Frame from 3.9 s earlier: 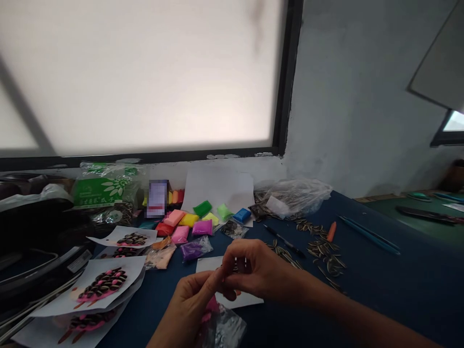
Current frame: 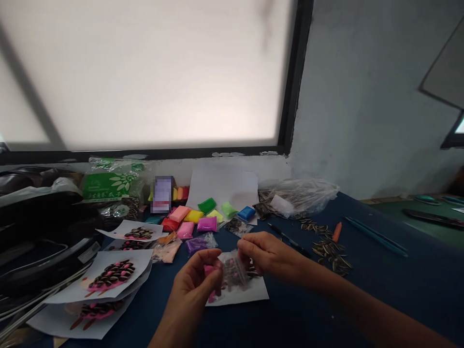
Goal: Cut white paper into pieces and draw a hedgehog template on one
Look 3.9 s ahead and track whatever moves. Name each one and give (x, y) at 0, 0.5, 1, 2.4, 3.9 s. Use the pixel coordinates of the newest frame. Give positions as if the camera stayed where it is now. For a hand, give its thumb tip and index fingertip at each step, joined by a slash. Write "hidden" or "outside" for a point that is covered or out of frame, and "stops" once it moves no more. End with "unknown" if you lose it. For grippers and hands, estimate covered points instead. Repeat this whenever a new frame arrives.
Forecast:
left hand: (226, 263)/(221, 253) (230, 266)/(223, 260) (230, 260)/(225, 254) (229, 259)/(224, 267) (225, 258)/(227, 274)
right hand: (235, 246)/(245, 266) (239, 276)/(235, 268) (238, 256)/(238, 256) (239, 254)/(235, 269) (228, 269)/(233, 271)

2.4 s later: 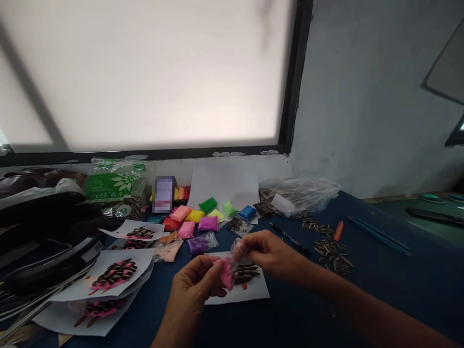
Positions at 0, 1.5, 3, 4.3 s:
left hand: (230, 257)/(225, 266) (226, 256)/(227, 272) (230, 269)/(221, 258) (231, 264)/(230, 266)
right hand: (240, 253)/(235, 267) (228, 267)/(233, 270) (233, 270)/(227, 277) (227, 270)/(227, 276)

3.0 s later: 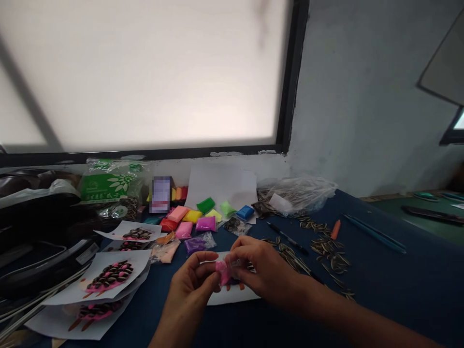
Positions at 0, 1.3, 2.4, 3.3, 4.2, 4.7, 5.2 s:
clear plastic bag of pink clay: (225, 272) (224, 272) (224, 268) (222, 269) (224, 275) (224, 280) (238, 339)
small piece of pink clay: hidden hidden hidden hidden hidden (237, 248) (231, 261)
left hand: (227, 269)/(218, 258) (228, 264)/(227, 266) (233, 270)/(225, 257) (230, 265)/(219, 262) (231, 265)/(226, 268) (222, 270)/(227, 261) (239, 342)/outside
right hand: (230, 271)/(224, 278) (224, 270)/(224, 277) (230, 260)/(233, 268) (224, 272)/(227, 277) (229, 268)/(229, 280) (233, 246)/(235, 256) (226, 264)/(228, 269)

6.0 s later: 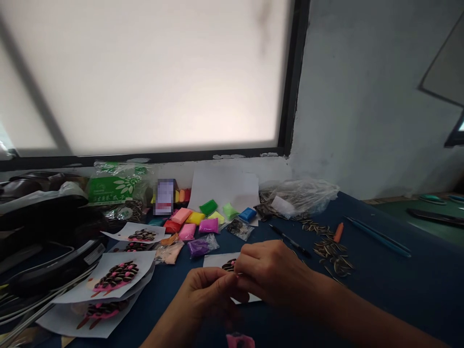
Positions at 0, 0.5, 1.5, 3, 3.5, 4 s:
small piece of pink clay: (236, 276) (236, 275) (230, 267) (233, 274) (234, 281) (223, 279)
left hand: (240, 269)/(245, 289) (238, 266)/(235, 290) (236, 266)/(235, 265) (239, 265)/(239, 296) (241, 275)/(236, 299) (230, 276)/(231, 275)
right hand: (234, 277)/(242, 280) (233, 283)/(234, 289) (231, 268)/(229, 274) (232, 278)/(230, 288) (243, 285)/(240, 289) (256, 255)/(251, 263)

